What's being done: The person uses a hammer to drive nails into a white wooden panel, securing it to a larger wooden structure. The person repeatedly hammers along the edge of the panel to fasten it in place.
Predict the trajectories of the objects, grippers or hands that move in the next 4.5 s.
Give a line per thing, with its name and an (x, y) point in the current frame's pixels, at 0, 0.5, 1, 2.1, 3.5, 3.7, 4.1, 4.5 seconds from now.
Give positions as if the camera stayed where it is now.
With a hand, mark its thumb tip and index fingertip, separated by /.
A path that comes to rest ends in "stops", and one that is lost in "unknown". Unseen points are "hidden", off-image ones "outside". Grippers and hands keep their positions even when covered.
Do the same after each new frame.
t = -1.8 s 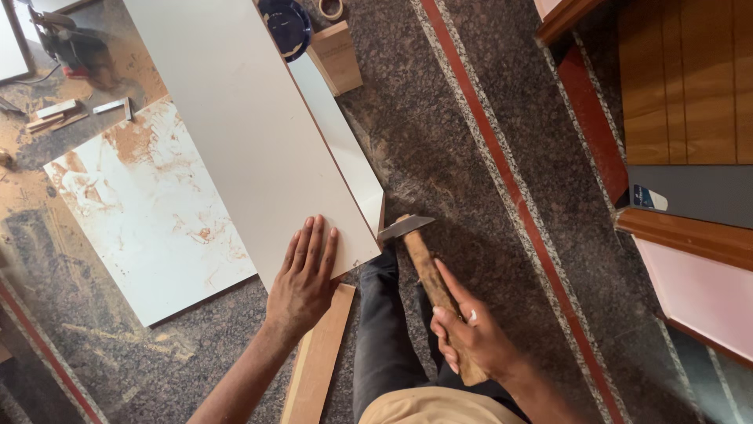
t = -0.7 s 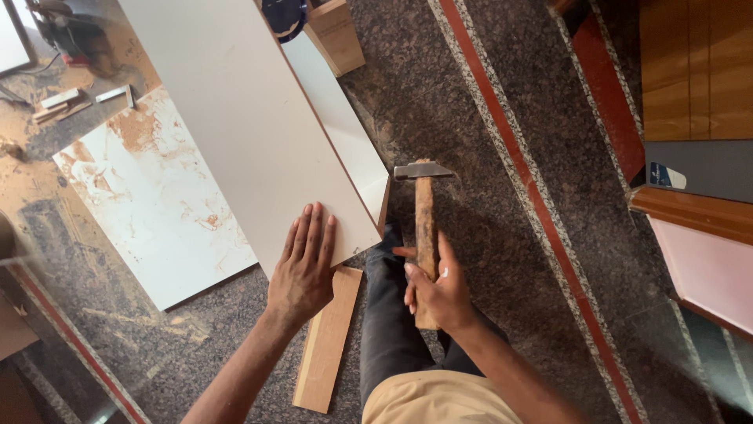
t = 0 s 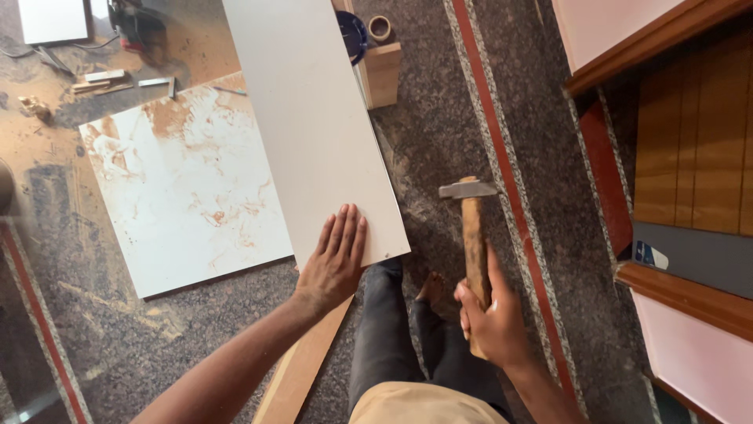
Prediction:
wooden-handled hammer: (475, 250) (441, 291) (445, 281) (498, 252) (439, 182) (441, 180) (444, 178) (441, 187)
long white wooden panel: (308, 112) (313, 130) (316, 142) (314, 126) (329, 110) (330, 109) (328, 113) (332, 119)
left hand: (358, 259)/(358, 218) (359, 249)/(355, 212) (358, 243)/(358, 211) (357, 248)/(324, 207) (311, 198)/(322, 204) (309, 194)/(317, 204) (312, 206)/(317, 206) (325, 234)/(326, 227)
right hand: (459, 289)/(482, 241) (456, 328)/(450, 295) (461, 315)/(447, 283) (490, 291)/(516, 240) (423, 230)/(446, 177) (422, 226)/(450, 170) (423, 227)/(454, 168) (431, 220)/(446, 176)

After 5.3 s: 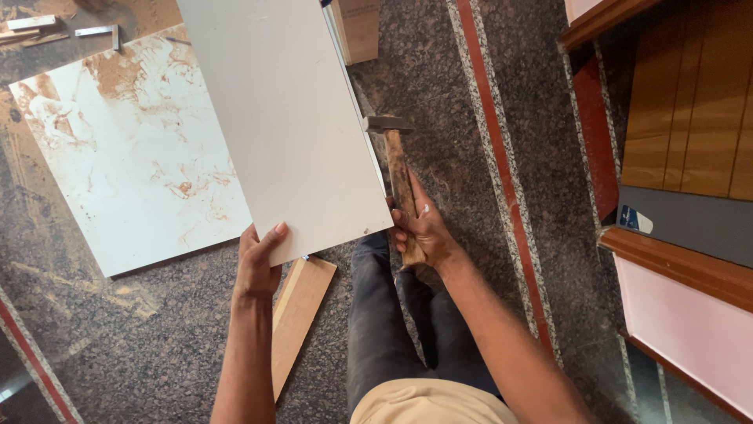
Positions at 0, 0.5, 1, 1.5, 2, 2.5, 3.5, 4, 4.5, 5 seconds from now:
wooden-handled hammer: (400, 181) (403, 186) (430, 275) (428, 264) (404, 275) (434, 335) (453, 247) (458, 248) (443, 246) (414, 269)
long white wooden panel: (284, 106) (285, 106) (265, 94) (265, 97) (260, 98) (260, 97) (237, 86) (231, 73) (238, 75) (246, 80)
left hand: (285, 229)/(290, 216) (289, 229)/(295, 216) (289, 233)/(291, 214) (294, 226)/(285, 211) (289, 227)/(269, 211) (288, 226)/(267, 209) (349, 259)/(321, 190) (341, 238)/(330, 187) (344, 237)/(332, 187) (348, 240)/(319, 190)
right hand: (395, 213)/(403, 167) (395, 213)/(409, 167) (436, 305)/(441, 277) (442, 304)/(440, 264) (428, 311)/(412, 286) (436, 357)/(443, 361) (442, 281)/(468, 233) (444, 284)/(476, 243) (432, 283)/(460, 242) (413, 310)/(427, 273)

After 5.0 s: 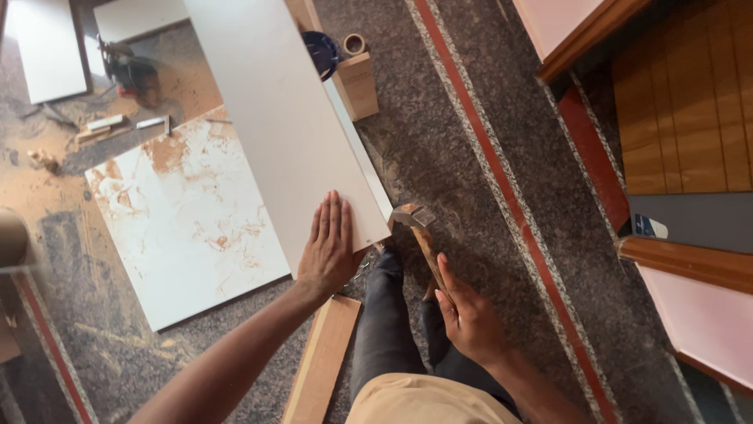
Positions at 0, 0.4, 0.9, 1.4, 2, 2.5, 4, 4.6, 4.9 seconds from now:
wooden-handled hammer: (431, 257) (424, 261) (428, 249) (436, 222) (418, 205) (392, 209) (390, 204) stops
long white wooden panel: (280, 115) (283, 129) (291, 137) (287, 136) (289, 129) (289, 132) (285, 129) (283, 132) (281, 135)
left hand: (370, 246)/(342, 202) (371, 247)/(343, 203) (372, 245)/(345, 202) (375, 248)/(346, 204) (378, 251)/(349, 206) (377, 254)/(347, 209) (315, 253)/(310, 243) (299, 253)/(316, 249) (301, 255)/(315, 250)
right hand: (435, 297)/(442, 257) (437, 298)/(437, 260) (437, 282)/(436, 236) (445, 238)/(429, 205) (423, 227)/(418, 202) (383, 229)/(384, 210) (381, 226)/(386, 208) stops

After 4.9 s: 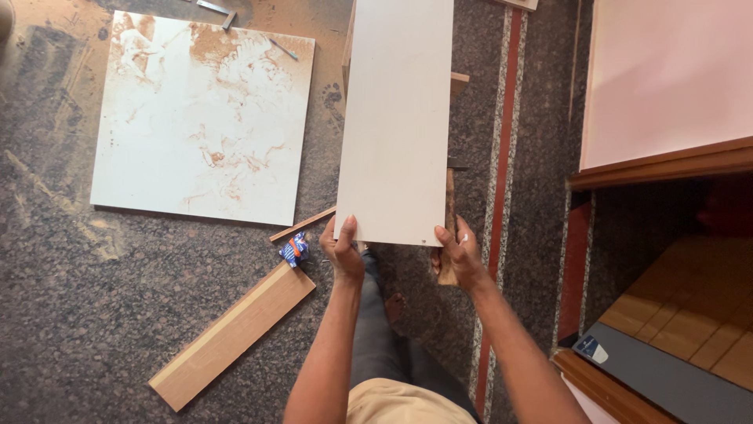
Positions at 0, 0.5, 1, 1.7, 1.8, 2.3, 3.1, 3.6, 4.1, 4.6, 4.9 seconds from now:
wooden-handled hammer: (449, 214) (536, 227) (454, 283) (489, 284) (540, 335) (538, 333) (482, 234) (466, 218) (462, 219) (450, 216) (463, 215)
left hand: (349, 216)/(359, 219) (347, 217)/(357, 216) (348, 215)/(357, 219) (348, 218)/(358, 215) (347, 216)/(357, 216) (347, 214)/(357, 217) (341, 214)/(343, 230) (344, 244)/(343, 225) (346, 243)/(344, 225) (357, 242)/(350, 230) (358, 242)/(351, 221)
right hand: (435, 228)/(436, 220) (510, 261)/(552, 226) (459, 323)/(460, 281) (486, 321)/(498, 287) (498, 342)/(504, 330) (497, 348)/(532, 330) (447, 269)/(502, 227) (438, 250)/(478, 204) (434, 246)/(467, 209) (420, 244)/(456, 210) (442, 247)/(465, 211)

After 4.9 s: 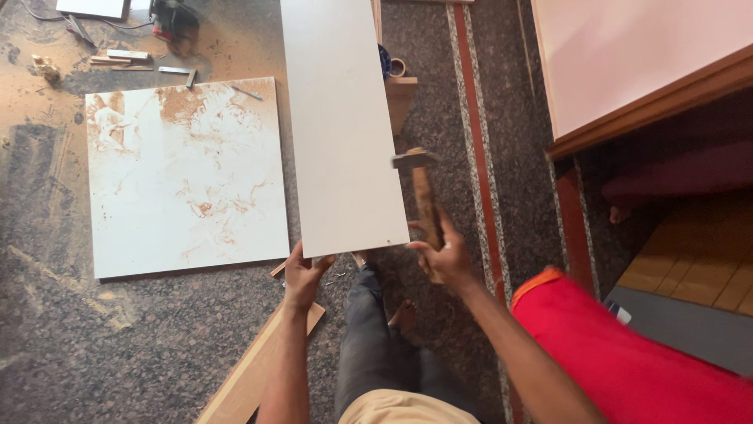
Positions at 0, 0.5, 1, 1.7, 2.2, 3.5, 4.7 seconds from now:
wooden-handled hammer: (426, 207) (459, 205) (438, 182) (432, 167) (443, 195) (425, 185) (405, 210)
long white wooden panel: (342, 114) (342, 114) (329, 115) (323, 120) (326, 113) (323, 118) (331, 126)
left hand: (334, 257)/(325, 238) (324, 213)/(320, 226) (314, 172)/(307, 204) (313, 167)/(310, 207) (317, 179)/(308, 210) (288, 160)/(282, 188) (302, 185)/(302, 216)
right hand: (412, 243)/(428, 204) (474, 221)/(460, 212) (459, 182)/(435, 187) (451, 169)/(428, 168) (460, 202)/(442, 196) (423, 215)/(419, 181) (401, 239)/(402, 202)

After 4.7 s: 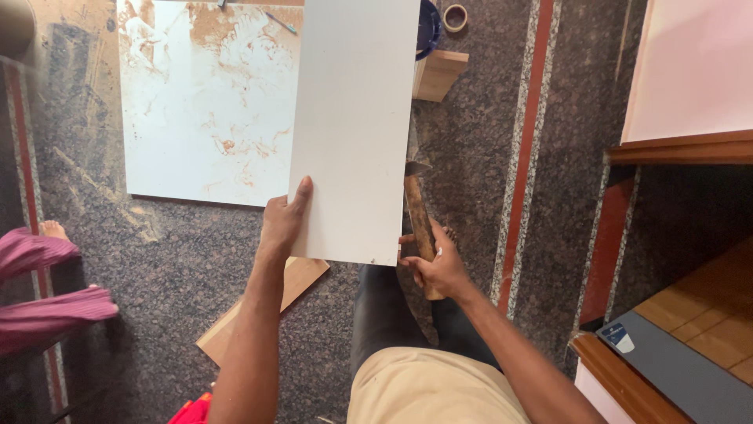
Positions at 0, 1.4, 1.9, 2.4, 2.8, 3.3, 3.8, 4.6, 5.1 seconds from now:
wooden-handled hammer: (421, 224) (443, 220) (459, 198) (461, 197) (463, 196) (473, 265) (436, 301) (484, 227) (462, 187)
long white wooden panel: (354, 108) (367, 91) (360, 102) (360, 107) (360, 110) (347, 114) (344, 113) (351, 139) (359, 153)
left hand: (308, 181)/(309, 206) (312, 228)/(317, 218) (291, 205)/(309, 203) (295, 204)/(314, 201) (294, 205)/(313, 203) (296, 206)/(312, 197) (297, 205)/(313, 197) (295, 202)/(307, 200) (300, 222)/(311, 192)
right hand: (408, 257)/(420, 213) (409, 250)/(429, 215) (418, 230)/(443, 197) (422, 231)/(445, 197) (424, 230)/(444, 197) (452, 288)/(477, 261) (421, 332)/(449, 295) (431, 268)/(494, 231) (419, 231)/(475, 192)

